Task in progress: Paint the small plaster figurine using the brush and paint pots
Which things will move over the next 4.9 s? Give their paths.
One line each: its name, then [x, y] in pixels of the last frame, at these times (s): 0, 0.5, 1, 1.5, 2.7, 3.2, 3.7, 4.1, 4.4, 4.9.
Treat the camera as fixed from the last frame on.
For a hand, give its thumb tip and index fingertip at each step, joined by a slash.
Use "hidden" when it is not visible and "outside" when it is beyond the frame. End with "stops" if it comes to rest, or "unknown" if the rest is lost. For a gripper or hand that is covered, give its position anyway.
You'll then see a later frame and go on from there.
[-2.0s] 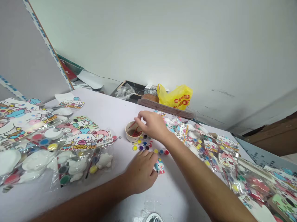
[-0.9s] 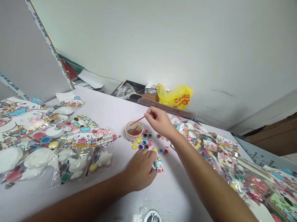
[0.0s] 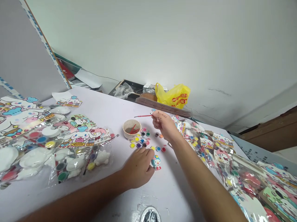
thin red paintbrush: [145, 116] [146, 124] [158, 127] [183, 148] [177, 154] [177, 155] [177, 152] [175, 150] stops
small painted plaster figurine with blue hood: [156, 163] [156, 163] [156, 163] [156, 163] [159, 167] stops
right hand: [151, 115]/[152, 121] [153, 122]/[155, 125] [166, 124]/[169, 132] [189, 147]/[188, 156] [185, 150]/[185, 159] [184, 150]/[185, 159] [185, 149]/[186, 158] [183, 149]/[183, 155] [182, 150]/[181, 154] [181, 152]/[181, 154]

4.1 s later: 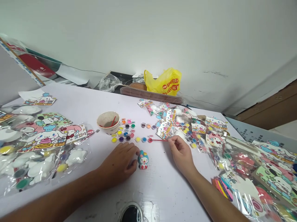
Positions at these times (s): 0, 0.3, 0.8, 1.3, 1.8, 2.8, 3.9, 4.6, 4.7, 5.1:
thin red paintbrush: [161, 140] [160, 139] [160, 139] [159, 138] [159, 138] [159, 137] [153, 148] [151, 150] stops
left hand: [132, 160]/[138, 157] [132, 161]/[138, 157] [132, 161]/[138, 157] [130, 161]/[145, 142] [131, 161]/[145, 140] [131, 160]/[145, 141] [129, 159]/[133, 159] stops
right hand: [169, 138]/[169, 144] [167, 139]/[168, 143] [167, 141]/[168, 143] [167, 141]/[167, 144] [167, 141]/[167, 144] [167, 139]/[166, 142] [162, 143]/[163, 151] [160, 145]/[161, 151] stops

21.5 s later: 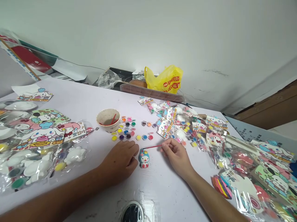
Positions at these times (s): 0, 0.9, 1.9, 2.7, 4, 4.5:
thin red paintbrush: [152, 147] [151, 147] [153, 147] [153, 148] [167, 140] [168, 150]
left hand: [130, 158]/[133, 159] [130, 158]/[133, 160] [130, 158]/[132, 160] [130, 158]/[132, 160] [130, 161]/[132, 164] [132, 162]/[133, 168]
right hand: [162, 143]/[163, 149] [160, 143]/[161, 150] [162, 142]/[164, 150] [161, 144]/[163, 151] [176, 134]/[173, 144] [173, 135]/[172, 149]

